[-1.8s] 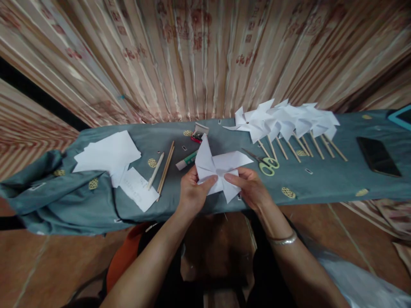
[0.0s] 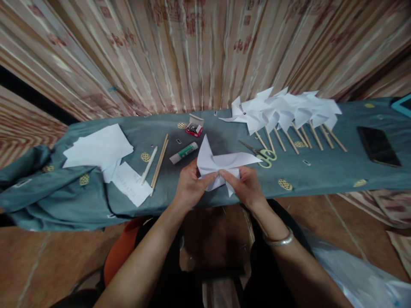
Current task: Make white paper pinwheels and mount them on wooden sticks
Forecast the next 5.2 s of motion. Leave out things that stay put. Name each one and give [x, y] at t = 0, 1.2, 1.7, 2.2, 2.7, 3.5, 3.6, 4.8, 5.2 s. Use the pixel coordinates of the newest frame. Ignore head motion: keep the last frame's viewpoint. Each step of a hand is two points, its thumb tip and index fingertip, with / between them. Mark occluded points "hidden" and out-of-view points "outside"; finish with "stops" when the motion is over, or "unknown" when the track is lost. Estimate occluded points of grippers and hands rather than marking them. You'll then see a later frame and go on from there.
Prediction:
white paper pinwheel: [219, 169] [217, 170] [191, 152] [169, 144] [178, 147] [186, 152] [188, 152] [205, 157] [224, 167]
left hand: [219, 174]/[214, 163] [218, 173]/[213, 163] [195, 155]/[187, 146] [174, 145]/[162, 134] [179, 150]/[171, 140] [188, 155]/[181, 150] [189, 156]/[182, 150] [206, 162]/[203, 159] [226, 172]/[223, 167]
right hand: [219, 171]/[216, 171] [217, 173]/[219, 174] [245, 158]/[244, 156] [226, 163]/[222, 160] [219, 164]/[214, 164] [232, 172]/[228, 173] [234, 171]/[229, 172] [247, 168]/[244, 168] [232, 175]/[228, 177]

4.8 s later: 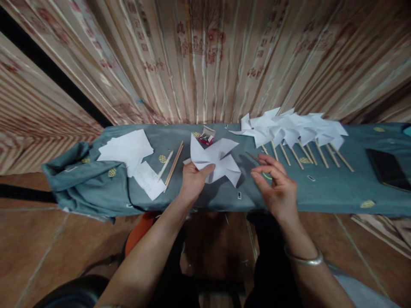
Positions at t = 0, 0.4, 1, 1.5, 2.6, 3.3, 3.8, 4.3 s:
white paper pinwheel: [215, 162] [231, 171] [230, 172] [231, 173] [232, 175] stops
left hand: [216, 166]/[213, 163] [233, 175]/[230, 172] [234, 177]/[232, 172] [234, 178]/[232, 174] [235, 182]/[230, 180] [237, 183]/[232, 178] [238, 184]/[232, 181] [238, 183]/[232, 177]
right hand: [251, 175]/[249, 175] [238, 179]/[234, 180] [238, 179]/[235, 179] [239, 180]/[236, 181] [236, 180]/[237, 181] [236, 182]/[252, 158] stops

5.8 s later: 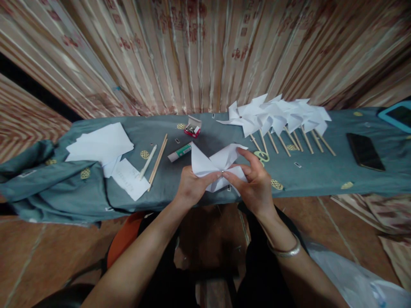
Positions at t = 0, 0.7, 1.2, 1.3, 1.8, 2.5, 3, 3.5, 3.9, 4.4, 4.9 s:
right hand: [223, 172]/[236, 150] [223, 171]/[234, 150] [221, 171]/[231, 152] [221, 172]/[231, 152] [219, 171]/[229, 153] [219, 171]/[227, 156] [219, 171]/[229, 154] [225, 169]/[232, 153] [237, 171]/[228, 177] [224, 176]/[224, 176] [223, 174]/[224, 176]

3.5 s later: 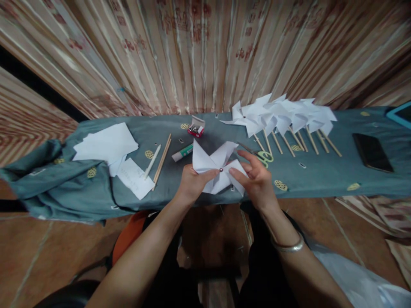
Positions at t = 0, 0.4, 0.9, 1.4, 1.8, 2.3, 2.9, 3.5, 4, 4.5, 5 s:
white paper pinwheel: [220, 169] [223, 173] [227, 173] [226, 171] [223, 168] [221, 160] [220, 171] [234, 186] [230, 195] [223, 193] [221, 189]
left hand: [221, 171]/[216, 167] [225, 175]/[218, 170] [227, 179]/[222, 174] [226, 181]/[221, 175] [221, 180]/[217, 173] [211, 178]/[209, 172] [199, 150]/[199, 151] [211, 167]/[229, 181] [216, 183]/[234, 185] [218, 181]/[232, 188] [220, 173]/[226, 189]
right hand: [230, 169]/[236, 153] [242, 171]/[232, 177] [229, 176]/[228, 176] [227, 174]/[228, 176] [223, 171]/[226, 172] [221, 164]/[224, 165] [224, 173]/[223, 175] [249, 192]/[238, 176] [253, 202]/[233, 187] [246, 193]/[229, 186] [236, 188]/[228, 184]

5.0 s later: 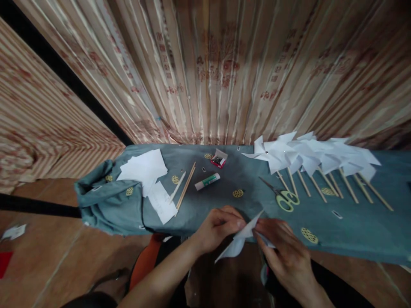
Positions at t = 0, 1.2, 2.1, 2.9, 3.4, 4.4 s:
white paper pinwheel: [244, 234] [266, 219] [271, 234] [267, 247] [271, 244] [272, 249]
wooden stick: [186, 190] [188, 180] [225, 214] [243, 226] [246, 224] [247, 224]
left hand: [245, 221]/[249, 235] [190, 176]/[191, 174] [233, 199]/[233, 197] [259, 224]/[261, 227] [255, 223]/[261, 219] [256, 226]/[260, 222]
right hand: [259, 235]/[251, 230] [271, 219]/[269, 221] [272, 233]/[265, 231] [283, 249]/[274, 232] [289, 246]/[275, 228] [284, 250]/[275, 233]

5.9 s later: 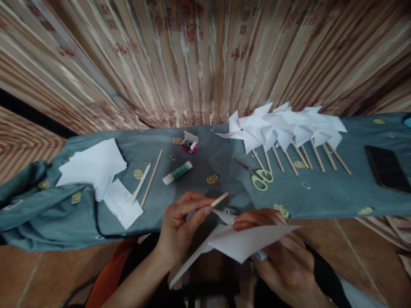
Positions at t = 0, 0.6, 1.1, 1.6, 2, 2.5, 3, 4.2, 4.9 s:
white paper pinwheel: [234, 240] [245, 252] [247, 253] [248, 253] [247, 253] [247, 252] [237, 219] outside outside
wooden stick: [204, 210] [218, 226] [218, 225] [220, 227] [225, 226] [226, 226] hidden [253, 270] [246, 275]
left hand: [213, 207]/[217, 203] [230, 228]/[234, 223] [229, 229]/[233, 223] [229, 229]/[236, 224] [228, 229]/[235, 223] [230, 229]/[237, 223] [230, 222]/[230, 223] [268, 301]/[250, 269] [251, 289]/[247, 266]
right hand: [258, 238]/[239, 234] [262, 247]/[246, 234] [260, 253]/[246, 237] [268, 252]/[249, 236] [258, 246]/[245, 234] [274, 253]/[248, 238] [240, 215]/[240, 217] outside outside

